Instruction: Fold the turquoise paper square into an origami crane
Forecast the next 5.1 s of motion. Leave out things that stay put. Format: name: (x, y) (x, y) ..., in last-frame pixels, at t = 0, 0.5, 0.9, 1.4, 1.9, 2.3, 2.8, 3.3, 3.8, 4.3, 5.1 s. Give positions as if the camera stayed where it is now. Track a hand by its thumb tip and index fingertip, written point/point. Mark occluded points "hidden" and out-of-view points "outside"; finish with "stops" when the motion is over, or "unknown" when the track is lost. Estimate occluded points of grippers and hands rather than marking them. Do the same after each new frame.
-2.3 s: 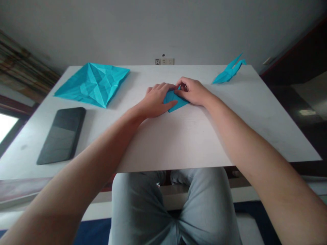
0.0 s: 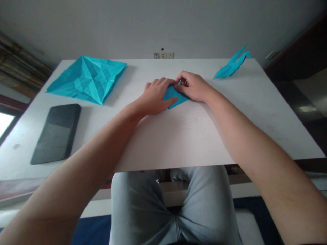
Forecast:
left hand: (175, 99)/(176, 84) (174, 99)/(176, 84) (174, 99)/(176, 84) (174, 99)/(176, 84) (175, 99)/(177, 84) (175, 99)/(176, 84) (176, 99)/(177, 84) (172, 94)/(173, 86) (170, 95)/(175, 87) (172, 96)/(176, 87) (168, 98)/(179, 88)
right hand: (173, 89)/(175, 85) (175, 89)/(175, 85) (175, 89)/(175, 86) (172, 94)/(175, 86) (173, 92)/(175, 86) (173, 93)/(175, 86) (174, 91)/(176, 86) (173, 85)/(175, 81) (180, 85)/(176, 81) (179, 90)/(173, 85) (176, 88)/(173, 86)

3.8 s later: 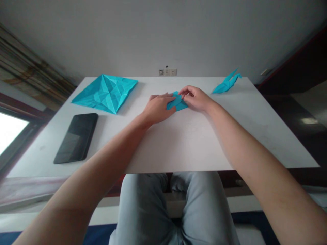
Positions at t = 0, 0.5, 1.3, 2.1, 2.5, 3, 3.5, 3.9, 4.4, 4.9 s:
left hand: (174, 107)/(178, 100) (176, 108)/(179, 100) (172, 109)/(181, 101) (174, 107)/(181, 103) (173, 103)/(178, 102) (171, 100)/(174, 98) (173, 101)/(174, 100) (172, 103)/(175, 102) stops
right hand: (182, 99)/(179, 95) (182, 102)/(176, 99) (179, 101)/(176, 99) (179, 100)/(177, 100) (173, 95)/(177, 100) (173, 101)/(176, 99) (179, 101)/(176, 99) stops

